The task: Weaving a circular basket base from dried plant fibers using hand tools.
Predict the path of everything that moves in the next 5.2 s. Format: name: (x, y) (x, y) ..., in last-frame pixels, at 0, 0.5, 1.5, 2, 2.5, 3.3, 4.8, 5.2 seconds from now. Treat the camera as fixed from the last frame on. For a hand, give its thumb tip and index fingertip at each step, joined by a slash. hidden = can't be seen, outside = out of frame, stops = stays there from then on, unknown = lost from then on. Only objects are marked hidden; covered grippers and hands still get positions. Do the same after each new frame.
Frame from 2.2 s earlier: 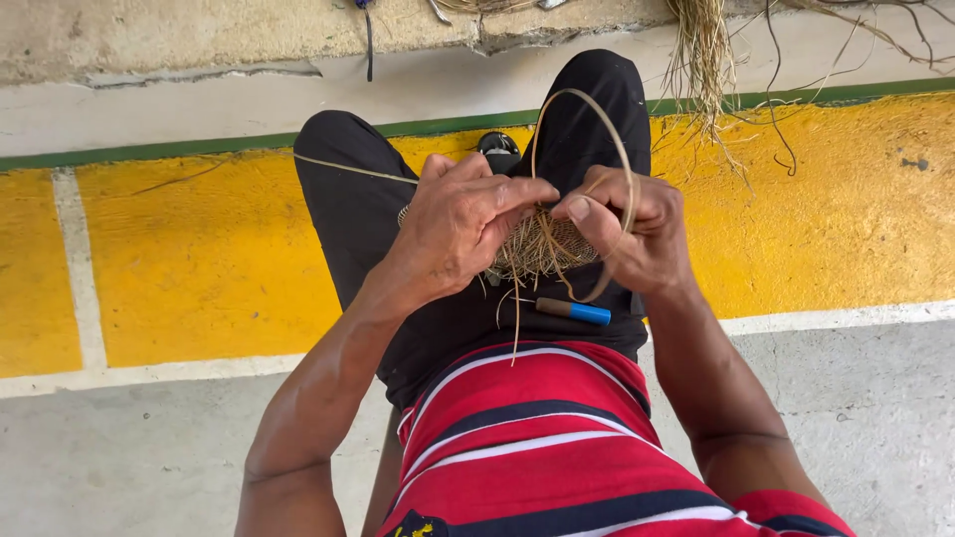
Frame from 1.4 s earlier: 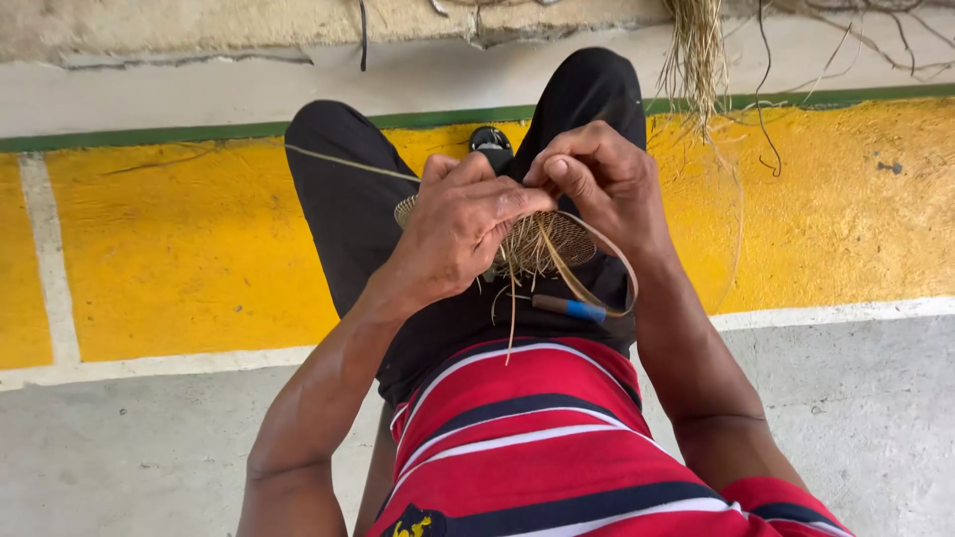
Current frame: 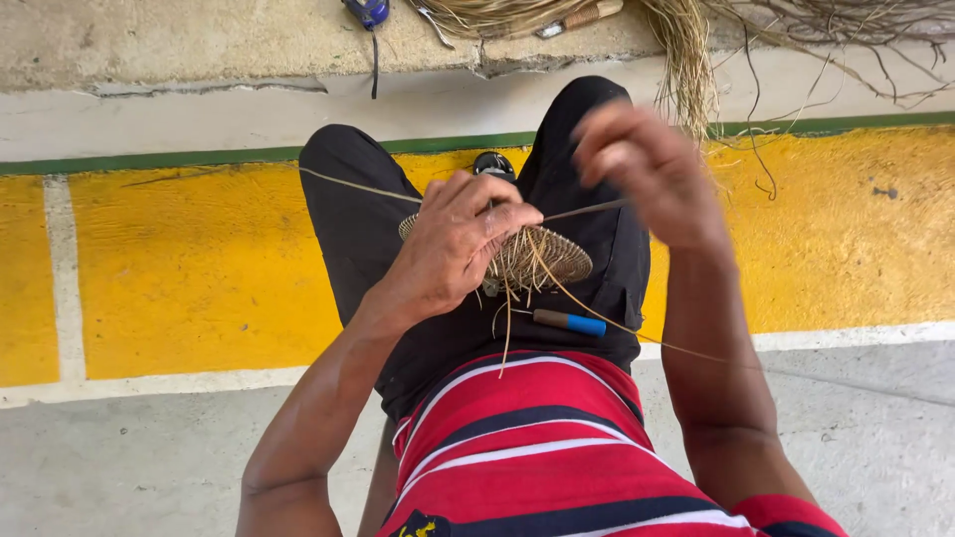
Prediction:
round woven basket base: (515, 254) (507, 260) (509, 264) (497, 259) (495, 256) (497, 253) (509, 265) (518, 270)
long tan weaving fiber strand: (612, 324) (692, 286) (593, 190) (541, 140) (542, 139) (541, 131) (558, 201) (556, 322)
left hand: (512, 239)/(538, 218) (515, 241)/(544, 217) (517, 231)/(544, 222) (509, 214)/(528, 179) (515, 206)/(519, 182) (513, 216)/(517, 196) (516, 237)/(516, 225) (526, 245)/(528, 235)
right hand: (603, 168)/(587, 153) (537, 224)/(531, 226) unknown

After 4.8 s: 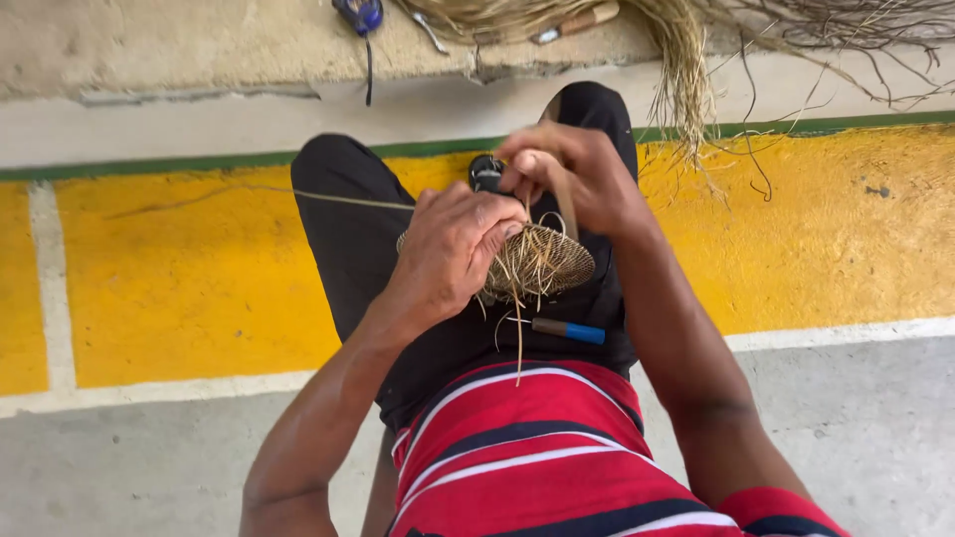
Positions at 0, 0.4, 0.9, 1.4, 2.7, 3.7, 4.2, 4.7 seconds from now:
round woven basket base: (515, 260) (524, 265) (524, 260) (523, 269) (506, 240) (497, 253) (502, 268) (515, 260)
long tan weaving fiber strand: (564, 194) (562, 318) (585, 330) (631, 270) (607, 101) (548, 129) (635, 229) (536, 183)
left hand: (522, 231)/(523, 219) (532, 240)/(534, 229) (518, 238)/(535, 221) (507, 255)/(550, 231) (528, 211)/(561, 188) (524, 201)/(524, 185) (516, 255)/(525, 241) (527, 240)/(529, 228)
right hand: (530, 136)/(514, 150) (548, 85)/(538, 108) outside/(627, 52) (542, 241)/(531, 236) outside (543, 215)/(551, 211) (543, 210)/(534, 200) (536, 90)/(535, 114)

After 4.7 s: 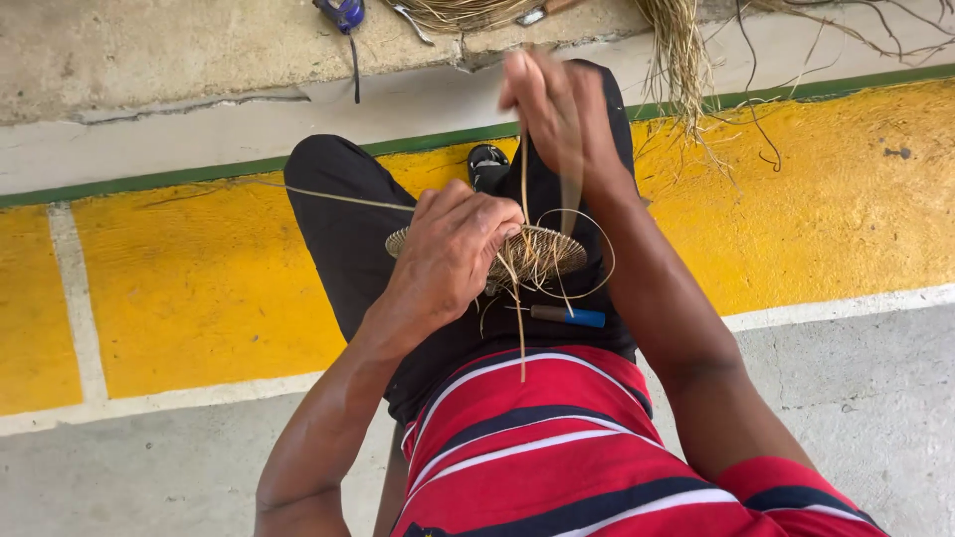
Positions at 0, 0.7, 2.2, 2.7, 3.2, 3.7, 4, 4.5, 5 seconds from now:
round woven basket base: (504, 251) (512, 254) (470, 280) (468, 279) (494, 258) (504, 247) stops
long tan weaving fiber strand: (525, 172) (620, 255) (473, 443) (397, 248) (438, 174) (499, 155) (502, 150) (547, 156) (577, 239)
left hand: (515, 230)/(516, 218) (525, 232)/(525, 222) (488, 333)/(436, 325) (515, 317)/(466, 313) (499, 234)/(497, 218) (511, 216)/(517, 198) (504, 215)/(540, 197) (517, 227)/(557, 212) (521, 222)/(533, 211)
right hand: (518, 77)/(520, 101) (521, 103)/(521, 120) (544, 330)/(542, 312) (535, 315)/(535, 300) (547, 235)/(546, 222) (552, 178)/(558, 200) (553, 190)/(547, 181) (559, 15)/(540, 41) unknown

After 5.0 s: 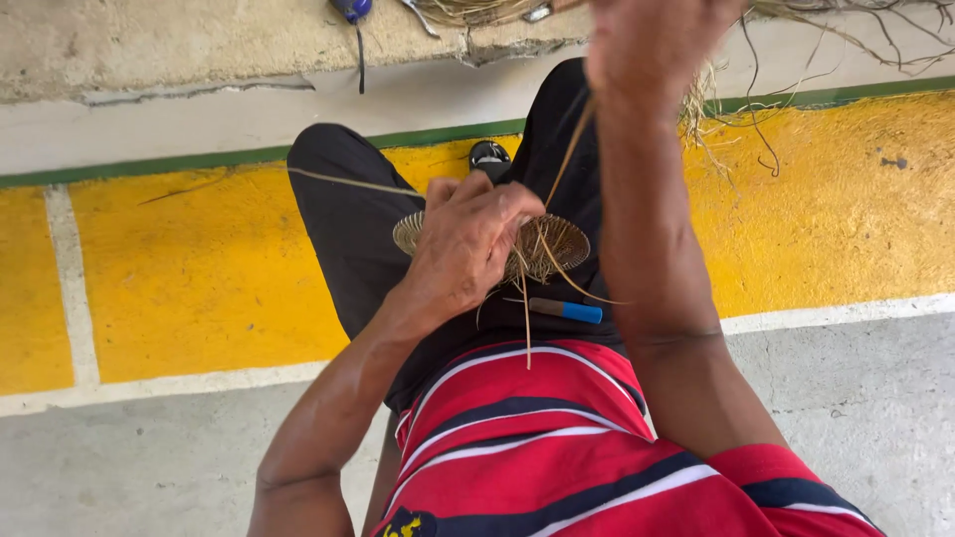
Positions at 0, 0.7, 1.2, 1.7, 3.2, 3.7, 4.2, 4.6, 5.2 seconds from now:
long tan weaving fiber strand: (580, 241) (618, 351) (639, 304) hidden (547, 121) (611, 191) (631, 213) (572, 322) (572, 332)
left hand: (526, 223)/(537, 212) (524, 240)/(553, 218) (522, 237)/(549, 217) (531, 199)/(556, 183) (501, 172)/(509, 156) (523, 199)/(523, 186) (534, 219)/(533, 212) (525, 214)/(530, 207) (531, 229)/(541, 221)

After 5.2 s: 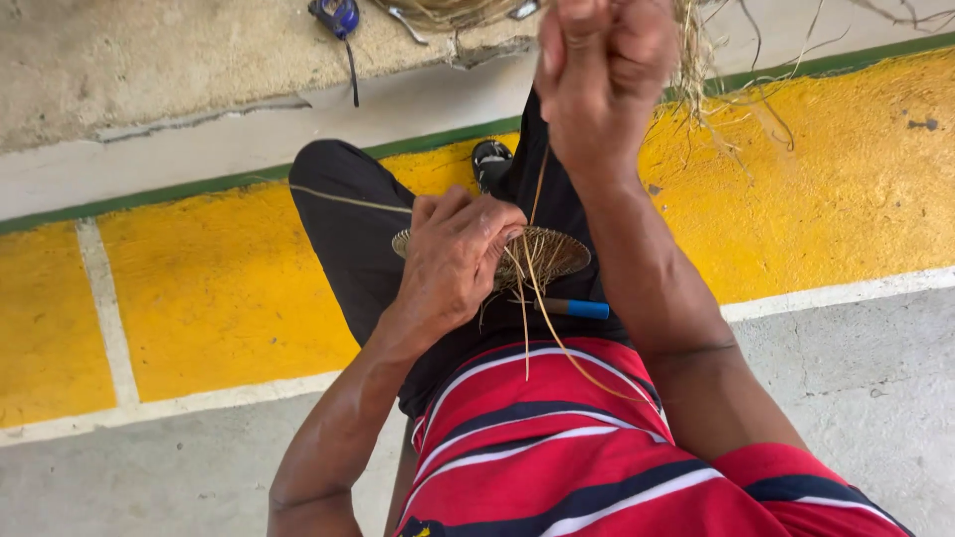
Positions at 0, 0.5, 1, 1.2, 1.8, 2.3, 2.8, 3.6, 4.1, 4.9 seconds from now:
round woven basket base: (510, 254) (505, 265) (498, 266) (496, 267) (494, 245) (487, 249) (487, 251) (497, 252) stops
long tan weaving fiber strand: (555, 336) (568, 390) (521, 176) (555, 382) (533, 80) (513, 126) (505, 128) (569, 96) (544, 128) (554, 298)
left hand: (514, 234)/(522, 226) (498, 255)/(535, 233) (500, 252)/(527, 225) (503, 252)/(532, 227) (501, 193)/(526, 167) (492, 184)/(499, 167) (496, 188)/(494, 182) (501, 208)/(502, 201) (508, 212)/(510, 206) (501, 212)/(513, 195)
right hand: (579, 1)/(560, 36) (533, 227)/(523, 226) (535, 148)/(519, 150) (535, 156)/(523, 170) (523, 34)/(537, 2) (542, 202)/(549, 194) (518, 201)/(522, 196) (566, 175)/(557, 148) (554, 44)/(550, 73) outside/(574, 3)

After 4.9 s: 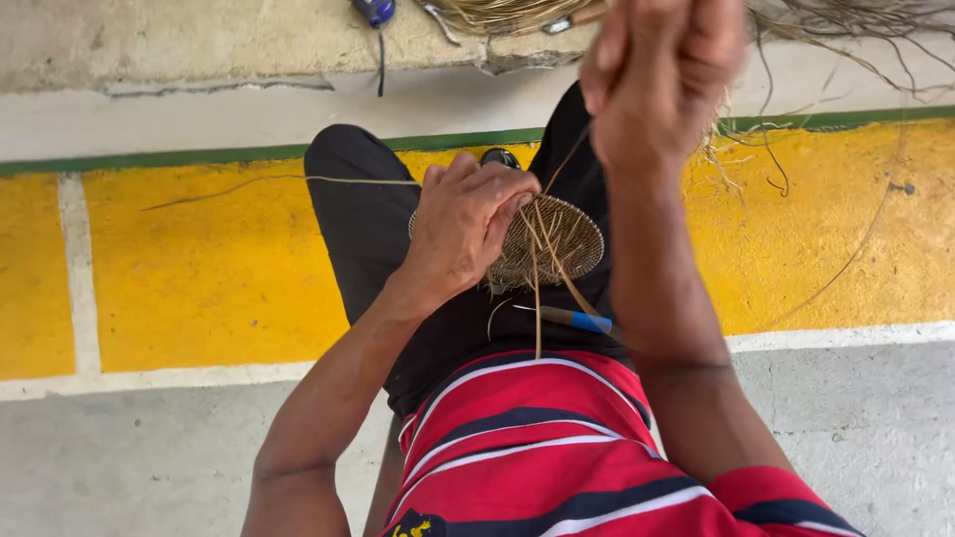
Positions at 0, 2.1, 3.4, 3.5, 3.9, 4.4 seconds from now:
round woven basket base: (519, 242) (505, 235) (497, 240) (497, 239) (498, 244) (526, 244)
long tan weaving fiber strand: (575, 291) hidden (536, 131) (536, 130) (534, 132) (596, 158)
left hand: (524, 206)/(538, 190) (515, 188)/(536, 173) (518, 174)/(516, 177) (516, 175)/(515, 179) (516, 181)/(515, 181) (524, 194)/(533, 188)

